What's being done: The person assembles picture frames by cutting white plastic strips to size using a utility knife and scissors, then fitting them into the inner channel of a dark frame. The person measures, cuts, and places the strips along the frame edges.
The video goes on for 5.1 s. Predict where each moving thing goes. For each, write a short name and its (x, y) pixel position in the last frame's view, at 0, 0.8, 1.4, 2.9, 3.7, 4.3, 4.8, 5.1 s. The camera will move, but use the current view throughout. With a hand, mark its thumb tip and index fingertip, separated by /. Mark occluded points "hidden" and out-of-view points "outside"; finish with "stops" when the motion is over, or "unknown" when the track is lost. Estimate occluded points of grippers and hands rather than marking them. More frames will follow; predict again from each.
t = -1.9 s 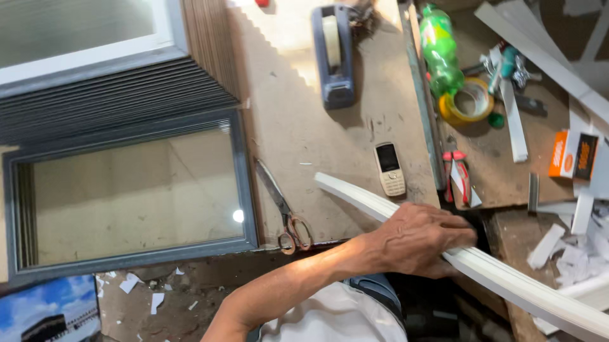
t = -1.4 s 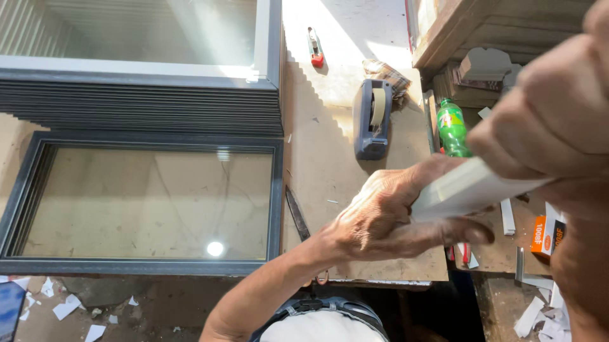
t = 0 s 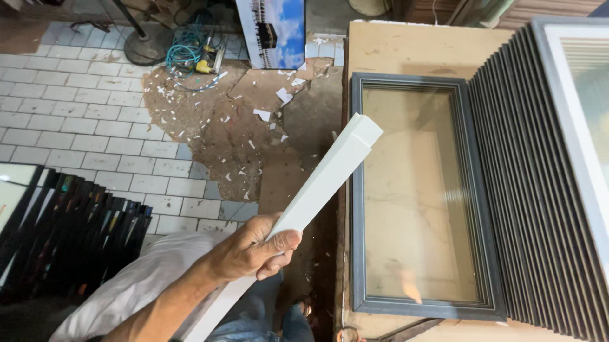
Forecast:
bundle of white plastic strips: (281, 239) (233, 102) outside (449, 48) (452, 36) (466, 24) stops
teal and red utility knife: hidden (324, 78) (389, 45) (333, 40) (346, 25) (383, 67) stops
left hand: (293, 233)/(289, 248) (236, 98)/(244, 123) outside/(329, 2) (530, 34)/(523, 46) (531, 27)/(528, 38) (527, 32)/(526, 41) (526, 31)/(523, 41) (531, 28)/(552, 31)
right hand: (575, 242)/(593, 236) (286, 67)/(304, 64) (375, 14)/(389, 18) (350, 46)/(345, 50) (361, 32)/(356, 34) (393, 17)/(394, 33) (377, 20)/(380, 27) (377, 20)/(380, 28)

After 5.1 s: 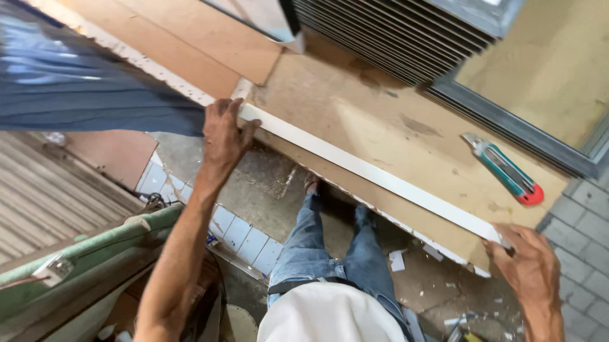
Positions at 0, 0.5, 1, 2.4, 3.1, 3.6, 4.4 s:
left hand: (260, 122)/(242, 97) (262, 125)/(242, 111) (262, 130)/(240, 115) (255, 125)/(242, 101) (252, 123)/(246, 102) (249, 123)/(248, 106) (251, 117)/(242, 103)
right hand: (491, 243)/(498, 229) (490, 248)/(506, 232) (484, 247)/(505, 238) (478, 253)/(490, 241) (479, 250)/(483, 240) (480, 255)/(486, 245) (493, 259)/(505, 246)

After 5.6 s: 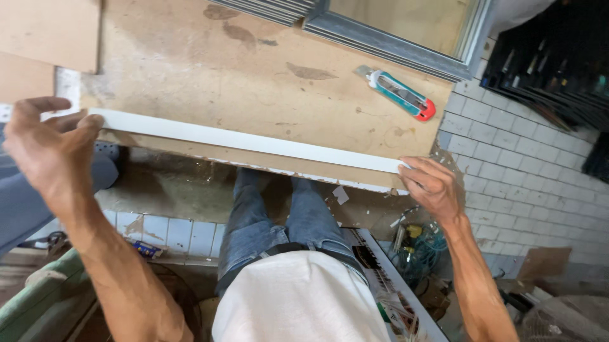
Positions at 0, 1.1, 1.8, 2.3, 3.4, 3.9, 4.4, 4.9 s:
bundle of white plastic strips: (252, 143) (249, 155) (249, 150) (255, 142) (275, 148) (269, 146) (271, 146) (285, 145)
left hand: (92, 118)/(61, 102) (99, 130)/(64, 103) (105, 130)/(117, 117) (119, 120)/(101, 112) (98, 123)/(85, 125) (108, 132)/(91, 125) (101, 130)/(78, 122) (394, 181)/(402, 154)
right hand: (402, 173)/(402, 167) (254, 157)/(247, 152) (251, 157)/(247, 152) (262, 153)/(257, 150) (411, 180)/(412, 173) (413, 182)/(409, 174) (414, 179)/(412, 173) (418, 177)/(416, 171)

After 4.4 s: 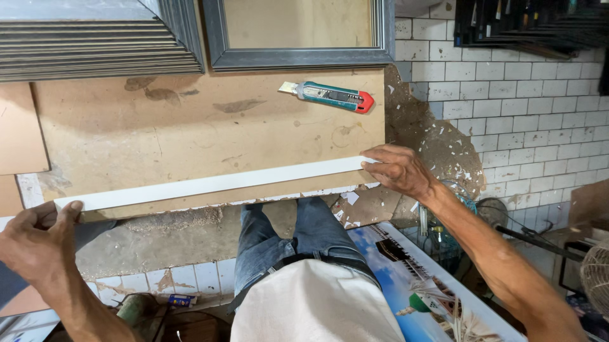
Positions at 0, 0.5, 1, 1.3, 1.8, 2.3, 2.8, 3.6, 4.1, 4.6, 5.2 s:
bundle of white plastic strips: (221, 182) (228, 179) (240, 180) (243, 172) (242, 180) stops
teal and red utility knife: (330, 96) (330, 96) (330, 94) (337, 99) (394, 168) (391, 168) (399, 175) (388, 193) stops
left hand: (70, 214)/(47, 214) (347, 180)/(346, 152) (351, 175)/(356, 155) (356, 170)/(362, 152) (355, 172)/(358, 155) (365, 172)/(366, 153) (365, 169)/(372, 160) (367, 170)/(372, 160) (365, 170)/(368, 161) (363, 174)/(369, 161) (365, 176)/(368, 162)
right hand: (370, 171)/(365, 167) (372, 169)/(367, 164) (348, 116)/(346, 94) (343, 109)/(350, 94) (377, 160)/(389, 163) (372, 163)/(389, 166) (392, 166)/(396, 166) (385, 193)/(391, 163) (388, 194)/(388, 161) (386, 194)/(386, 160) (383, 196)/(386, 164)

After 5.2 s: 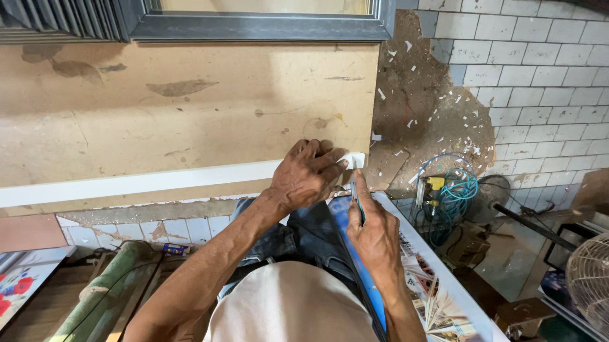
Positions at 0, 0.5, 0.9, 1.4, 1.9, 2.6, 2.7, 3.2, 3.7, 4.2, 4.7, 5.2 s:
bundle of white plastic strips: (183, 179) (180, 179) (174, 178) (175, 180) (176, 175) (171, 180) (173, 181) (175, 182) (171, 182) (177, 182) (175, 197) (182, 183)
teal and red utility knife: (359, 204) (354, 226) (366, 204) (362, 203) (361, 208) (362, 202) (362, 202) (361, 228) (366, 204) (364, 203) (366, 258) (369, 204)
right hand: (354, 208)/(360, 173) (350, 224)/(354, 191) (359, 208)/(368, 175) (355, 203)/(362, 169) (354, 220)/(359, 184) (357, 203)/(363, 170) (357, 203)/(363, 169) (358, 226)/(361, 192) (359, 204)/(366, 172) (359, 205)/(361, 170) (362, 244)/(367, 208) (365, 206)/(371, 171)

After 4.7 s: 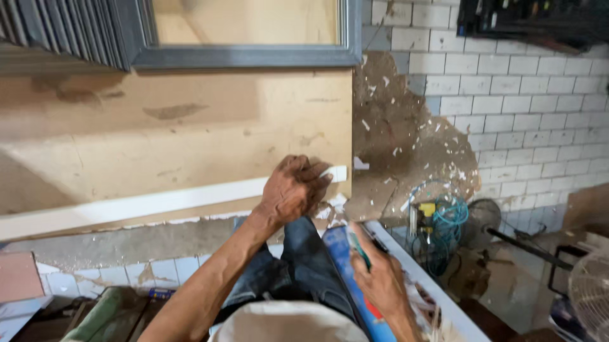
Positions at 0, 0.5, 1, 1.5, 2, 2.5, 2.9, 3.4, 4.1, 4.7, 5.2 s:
bundle of white plastic strips: (175, 199) (183, 186) (185, 184) (180, 186) (173, 189) (178, 187) (173, 188) (166, 190) (167, 185) stops
teal and red utility knife: (362, 256) (363, 204) (365, 200) (360, 227) (358, 204) (361, 203) (368, 228) (358, 206) (362, 208) (368, 213) (356, 207)
right hand: (358, 243)/(361, 207) (359, 207)/(362, 171) (358, 203)/(356, 167) (355, 229)/(354, 194) (350, 206)/(354, 172) (356, 204)/(353, 166) (362, 217)/(365, 182) (354, 206)/(355, 170) (358, 210)/(355, 172) (361, 214)/(367, 179) (352, 211)/(354, 176)

